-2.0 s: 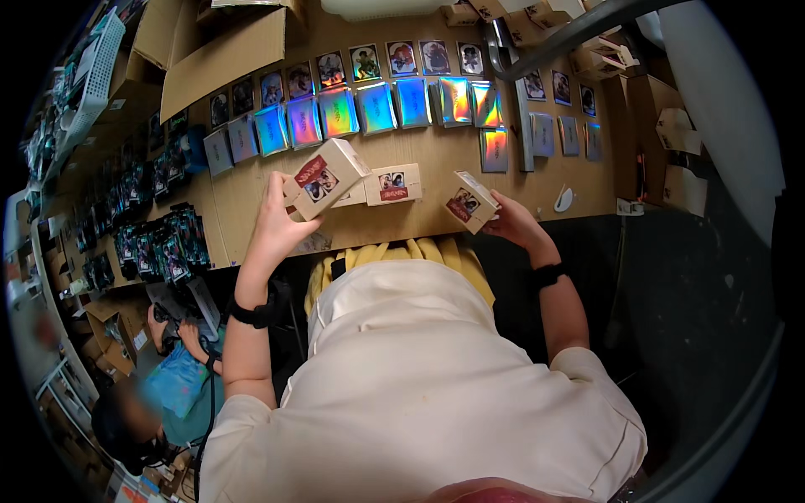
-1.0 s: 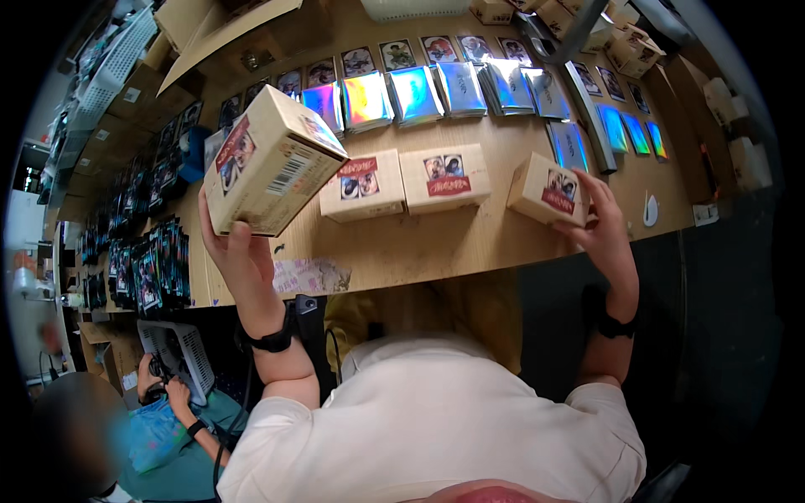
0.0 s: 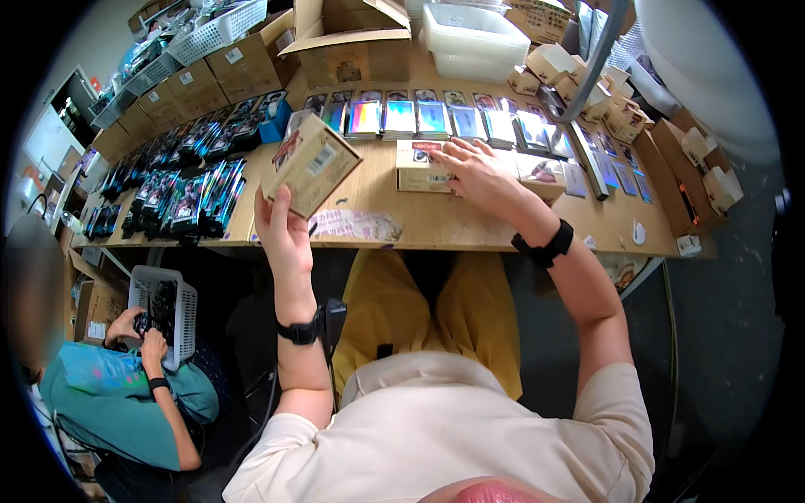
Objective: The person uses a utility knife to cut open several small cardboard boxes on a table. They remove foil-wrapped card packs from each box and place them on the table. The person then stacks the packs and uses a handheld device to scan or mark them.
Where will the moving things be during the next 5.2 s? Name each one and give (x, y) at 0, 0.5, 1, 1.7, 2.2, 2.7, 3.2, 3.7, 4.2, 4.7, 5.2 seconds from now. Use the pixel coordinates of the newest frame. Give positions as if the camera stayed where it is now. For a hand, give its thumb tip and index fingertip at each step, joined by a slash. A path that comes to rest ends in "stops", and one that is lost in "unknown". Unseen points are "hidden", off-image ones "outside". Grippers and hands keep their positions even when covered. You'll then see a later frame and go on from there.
small beige card box with red label: (311, 163) (335, 186) (398, 196) (459, 192) (452, 217) (444, 209) (453, 204) (455, 202) stops
small beige card box with red label: (424, 166) (341, 162) stops
small beige card box with red label: (484, 170) (484, 170) (424, 155) stops
orange and black utility knife: (688, 202) (688, 202) (688, 202) (688, 202) (688, 202) (688, 202) (688, 202) (701, 203) (553, 217) (508, 201) (503, 202)
left hand: (281, 189)/(273, 171) (325, 217)/(294, 184) (395, 236)/(358, 182) (472, 262)/(458, 216) (437, 237)/(428, 186) (427, 227)/(432, 200) (432, 216)/(441, 207) (441, 221)/(447, 202) (437, 226)/(439, 214) (443, 231)/(449, 215) (443, 229)/(447, 214)
right hand: (452, 182)/(431, 150) (451, 181)/(412, 128) (448, 158)/(428, 134) (461, 231)/(475, 170) (539, 216)/(530, 186) (620, 226)/(621, 218) (688, 212)/(699, 210) (697, 210)/(707, 222) (570, 239)/(564, 215) (533, 212)/(519, 187) (530, 210)/(513, 187)

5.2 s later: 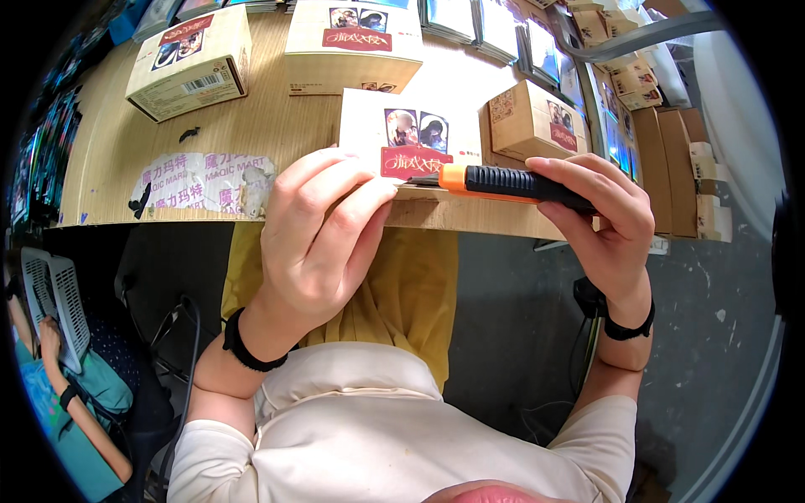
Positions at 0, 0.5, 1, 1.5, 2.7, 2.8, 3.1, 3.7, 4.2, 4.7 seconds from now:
orange and black utility knife: (509, 184) (511, 185) (531, 200) (584, 213) (559, 201) (573, 212) (655, 271) (601, 207) (589, 235) (577, 228)
left hand: (371, 198)/(385, 182) (371, 200)/(382, 187) (366, 195)/(377, 182) (364, 196)/(375, 183) (381, 204)/(377, 184) (387, 199)/(379, 183) stops
right hand: (544, 202)/(535, 159) (546, 210)/(538, 164) (549, 216)/(528, 168) (584, 215)/(572, 170) (563, 207)/(549, 163) (563, 215)/(549, 167) (555, 213)/(541, 166) (608, 200)/(603, 160) (553, 197)/(541, 156) (572, 203)/(558, 170)

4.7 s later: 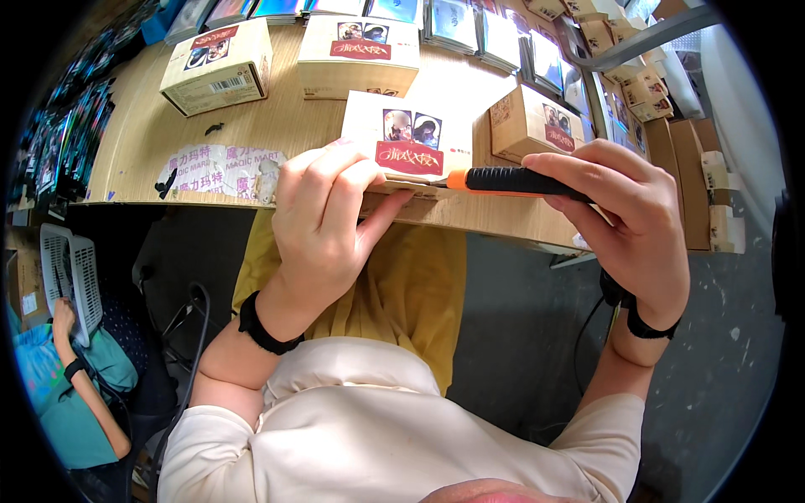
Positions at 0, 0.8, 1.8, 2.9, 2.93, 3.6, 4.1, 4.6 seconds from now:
small beige card box with red label: (407, 142) (402, 143) (411, 146) (355, 191) (356, 191) (370, 258) (298, 170) (122, 110)
orange and black utility knife: (522, 182) (629, 239) (624, 226) stops
left hand: (388, 189)/(375, 173) (354, 183)/(348, 159) (347, 218)/(338, 159) (358, 236)/(348, 180) (359, 236)/(350, 181) (366, 328)/(304, 166) (336, 247)/(199, 130) (152, 116)/(68, 134)
right hand: (561, 195)/(541, 159) (631, 240)/(629, 231) (433, 197)/(474, 103) (386, 261)/(482, 149) (388, 262)/(482, 150) (424, 229)/(439, 152) (457, 238)/(474, 221) (453, 221)/(449, 211)

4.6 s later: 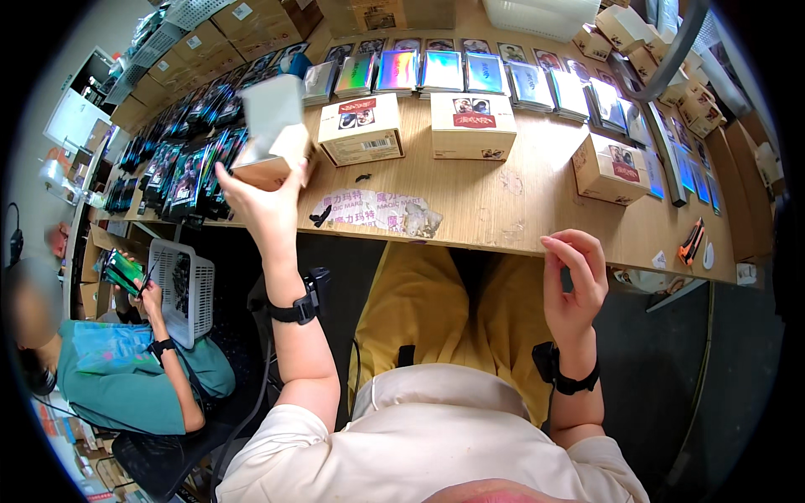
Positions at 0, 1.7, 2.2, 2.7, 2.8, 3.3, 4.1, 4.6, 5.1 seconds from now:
small beige card box with red label: (360, 130) (489, 231) (462, 194) (493, 226) (489, 228) (470, 239) (497, 222) (491, 206) (451, 199)
left hand: (299, 163)/(215, 162) (476, 299)/(423, 190) (461, 252)/(394, 162) (500, 299)/(478, 242) (500, 313)/(444, 218) (463, 260)/(444, 194) (479, 284)/(426, 171) (496, 269)/(435, 169) (485, 251)/(419, 174)
right hand: (553, 249)/(549, 239) (493, 283)/(594, 227) (488, 286)/(544, 201) (509, 271)/(552, 182) (514, 272)/(549, 183) (528, 279)/(541, 190) (515, 275)/(540, 218) (516, 264)/(505, 240) (689, 243)/(699, 244)

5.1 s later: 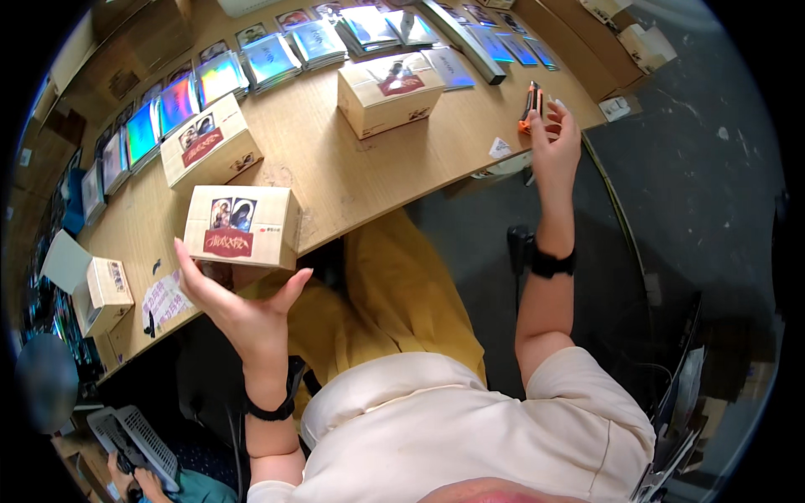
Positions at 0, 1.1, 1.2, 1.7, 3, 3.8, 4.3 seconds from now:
small beige card box with red label: (241, 228) (248, 222) (246, 223) (247, 222) (246, 223) (235, 230) (176, 263)
orange and black utility knife: (531, 108) (292, 229) (280, 239) (265, 253) (246, 272) (438, 128) (409, 188)
left hand: (293, 261)/(179, 241) (262, 269)/(220, 257) (263, 270)/(222, 254) (265, 270)/(226, 255) (259, 265)/(222, 252) (288, 277)/(205, 245) (232, 268)/(131, 273)
right hand: (529, 114)/(542, 109) (380, 225)/(331, 183) (369, 238)/(315, 201) (349, 247)/(285, 228) (340, 274)/(263, 265) (472, 168)/(474, 105) (433, 203)/(429, 171)

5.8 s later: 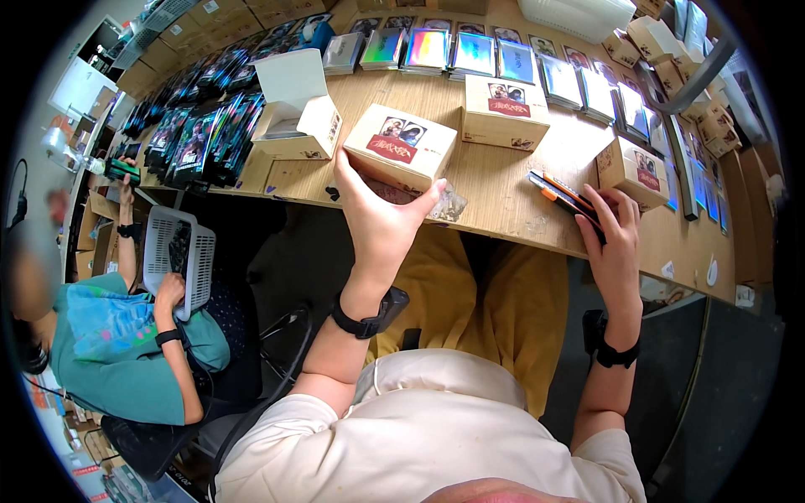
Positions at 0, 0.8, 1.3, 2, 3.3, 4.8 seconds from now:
small beige card box with red label: (399, 150) (430, 184) (444, 209) (266, 178) (304, 128) (304, 128)
small beige card box with red label: (504, 113) (504, 113) (504, 113) (504, 113) (452, 149) (494, 181)
orange and black utility knife: (566, 201) (584, 211) (584, 211) (584, 211) (584, 211) (535, 215)
left hand: (439, 186)/(343, 140) (451, 227)/(409, 176) (460, 261)/(377, 173) (290, 195)/(224, 192) (465, 220)/(400, 136) (509, 238)/(465, 169)
right hand: (585, 217)/(593, 192) (460, 233)/(460, 149) (489, 249)/(530, 159) (498, 242)/(513, 179) (513, 236)/(512, 177) (556, 244)/(548, 201)

